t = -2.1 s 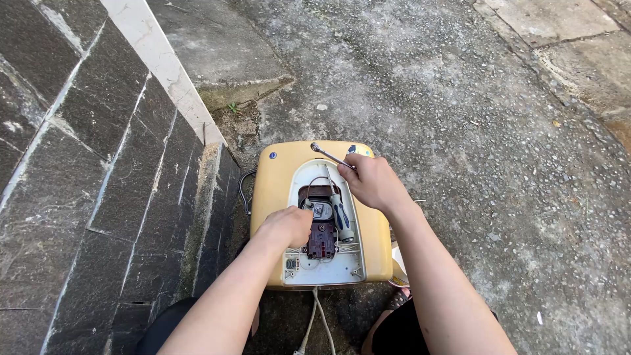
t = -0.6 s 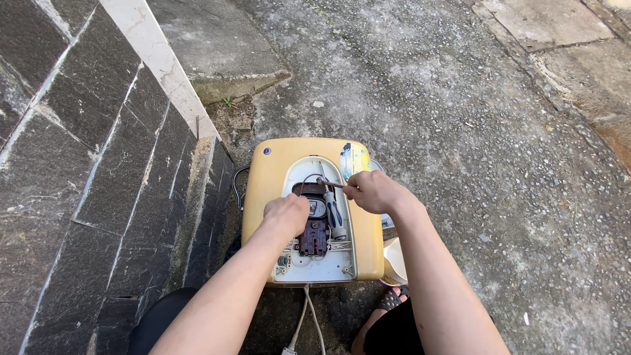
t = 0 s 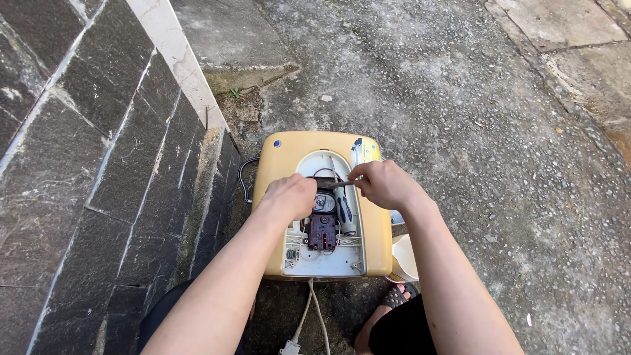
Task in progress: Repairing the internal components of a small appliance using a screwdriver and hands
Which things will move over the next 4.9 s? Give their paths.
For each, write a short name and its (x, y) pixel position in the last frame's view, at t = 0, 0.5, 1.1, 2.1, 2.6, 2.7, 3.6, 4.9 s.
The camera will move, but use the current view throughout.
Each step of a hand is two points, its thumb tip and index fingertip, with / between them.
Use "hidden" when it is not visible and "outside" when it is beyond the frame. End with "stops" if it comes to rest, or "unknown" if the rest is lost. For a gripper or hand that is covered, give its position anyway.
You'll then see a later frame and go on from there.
silver metal wrench: (344, 183) (352, 174) (359, 179) hidden hidden hidden (346, 185) (346, 185)
grey and blue screwdriver: (341, 200) (341, 200) (343, 190) (311, 173) (273, 207) (279, 202) (302, 205) (300, 226)
left hand: (310, 203)/(309, 198) (334, 209)/(345, 201) (339, 211)/(346, 201) (306, 195)/(320, 179) (310, 246)/(286, 189) (314, 239)/(291, 186) (316, 180)/(299, 158) (306, 224)/(322, 212)
right hand: (358, 180)/(352, 181) (369, 174)/(357, 180) (375, 180)/(363, 186) (347, 209)/(350, 202) (311, 202)/(314, 165) (313, 182)/(324, 138) (305, 226)/(313, 233) (309, 237)/(321, 233)

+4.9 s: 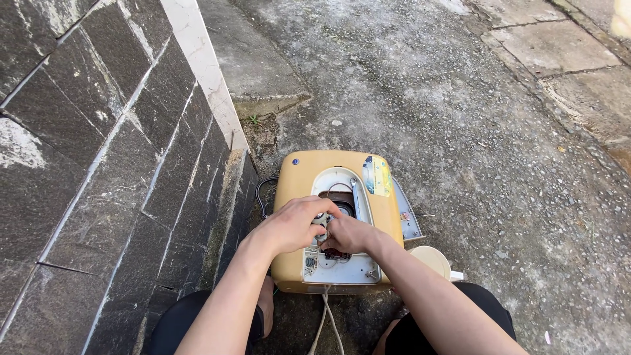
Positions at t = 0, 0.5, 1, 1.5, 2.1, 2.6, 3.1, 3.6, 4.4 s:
grey and blue screwdriver: (321, 223) (328, 228) (327, 220) (332, 228) (334, 227) (331, 226) (332, 223) (332, 221) (332, 233)
left hand: (324, 229)/(337, 218) (329, 233)/(337, 226) (333, 219)/(320, 209) (330, 231)/(341, 230) (342, 232)/(341, 227) (334, 228)/(338, 224) (331, 230)/(337, 223) (347, 230)/(332, 218) (340, 239)/(332, 233)
right hand: (323, 247)/(334, 244) (323, 249)/(333, 234) (325, 235)/(327, 229) (322, 254)/(327, 235) (328, 240)/(327, 233) (318, 252)/(321, 239) (325, 245)/(325, 234) (320, 245)/(326, 235) (315, 247)/(314, 237)

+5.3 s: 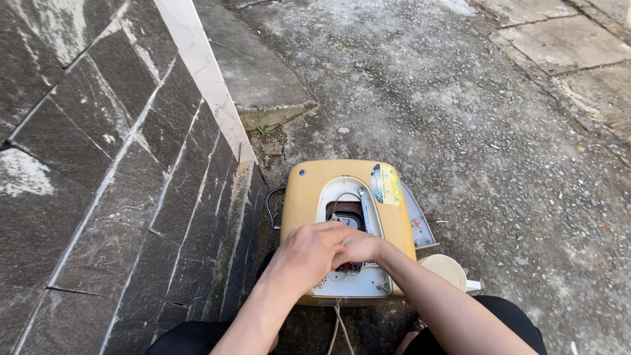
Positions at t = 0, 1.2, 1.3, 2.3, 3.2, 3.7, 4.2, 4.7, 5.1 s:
left hand: (339, 250)/(350, 235) (344, 229)/(335, 225) (340, 230)/(333, 222) (340, 242)/(332, 241) (339, 237)/(337, 234) (349, 244)/(355, 234) (343, 238)/(330, 229) (353, 241)/(340, 227) (348, 240)/(347, 231)
right hand: (331, 268)/(328, 263) (325, 246)/(328, 235) (323, 253)/(324, 241) (319, 244)/(325, 240) (323, 272)/(321, 253) (314, 286)/(314, 269) (326, 258)/(331, 239) (350, 256)/(354, 242) (341, 260)/(347, 246)

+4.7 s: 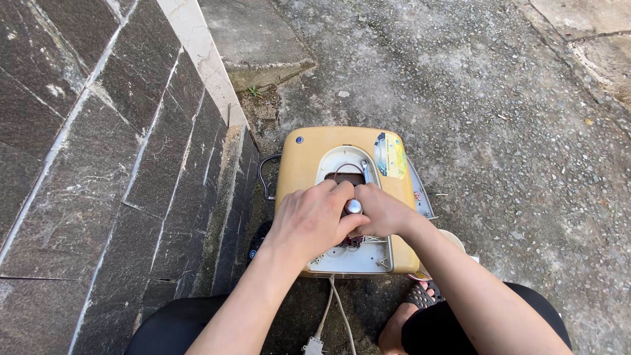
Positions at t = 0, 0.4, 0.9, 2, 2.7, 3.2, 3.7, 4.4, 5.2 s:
grey and blue screwdriver: (353, 208) (351, 211) (355, 207) (347, 216) (331, 206) (339, 216) (337, 216) (338, 208) (338, 202)
left hand: (360, 218)/(346, 202) (355, 216)/(354, 207) (367, 217)/(349, 200) (348, 229)/(365, 209) (347, 219)/(326, 198) (346, 233)/(355, 211) (347, 228)/(334, 209) (354, 218)/(351, 209) (355, 218)/(336, 198)
right hand: (353, 232)/(357, 216) (343, 235)/(349, 220) (355, 231)/(364, 219) (360, 232)/(355, 225) (329, 233)/(336, 214) (354, 234)/(335, 229) (347, 234)/(349, 223) (331, 232)/(341, 212) (338, 227)/(337, 213)

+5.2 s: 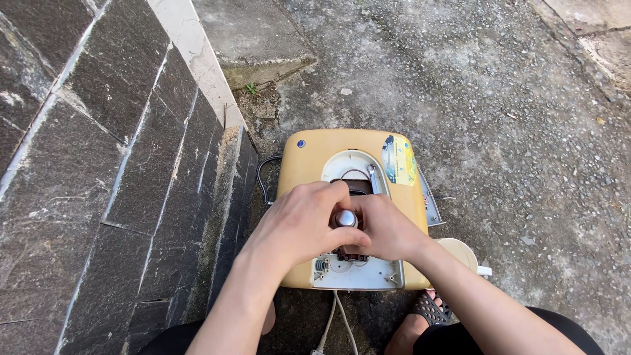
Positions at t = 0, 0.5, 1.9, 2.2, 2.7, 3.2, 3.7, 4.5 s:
grey and blue screwdriver: (345, 220) (342, 219) (349, 239) (351, 240) (343, 221) (349, 233) (335, 209) (325, 189)
left hand: (365, 239)/(343, 214) (346, 228)/(343, 209) (360, 263)/(358, 242) (357, 262)/(357, 242) (359, 234)/(343, 219) (349, 255)/(351, 231) (346, 217)/(333, 202) (347, 191)/(322, 180)
right hand: (344, 244)/(343, 228) (349, 249)/(354, 236) (365, 257)/(360, 230) (348, 265)/(344, 234) (348, 266)/(343, 235) (351, 263)/(350, 237) (348, 264)/(353, 243) (330, 227)/(347, 224)

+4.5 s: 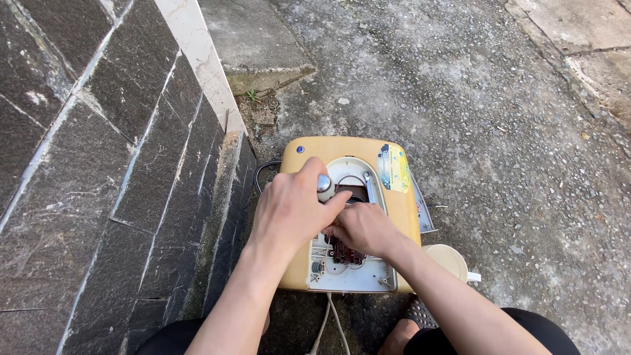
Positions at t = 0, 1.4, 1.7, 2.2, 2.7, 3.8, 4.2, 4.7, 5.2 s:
grey and blue screwdriver: (324, 191) (348, 216) (346, 220) (328, 238) (329, 236) (338, 234) (340, 233) (344, 235) (350, 242)
left hand: (345, 193)/(321, 183) (353, 235)/(342, 212) (356, 235)/(353, 211) (325, 253)/(334, 241) (320, 250)/(330, 239) (345, 248)/(341, 236) (347, 247)/(343, 235) (350, 248)/(346, 236) (357, 253)/(350, 239)
right hand: (327, 230)/(344, 227) (340, 247)/(346, 234) (336, 248)/(341, 231) (336, 255)/(347, 242) (338, 252)/(344, 242) (339, 255)/(342, 242) (339, 257)/(339, 239) (343, 258)/(343, 241) (355, 269)/(356, 255)

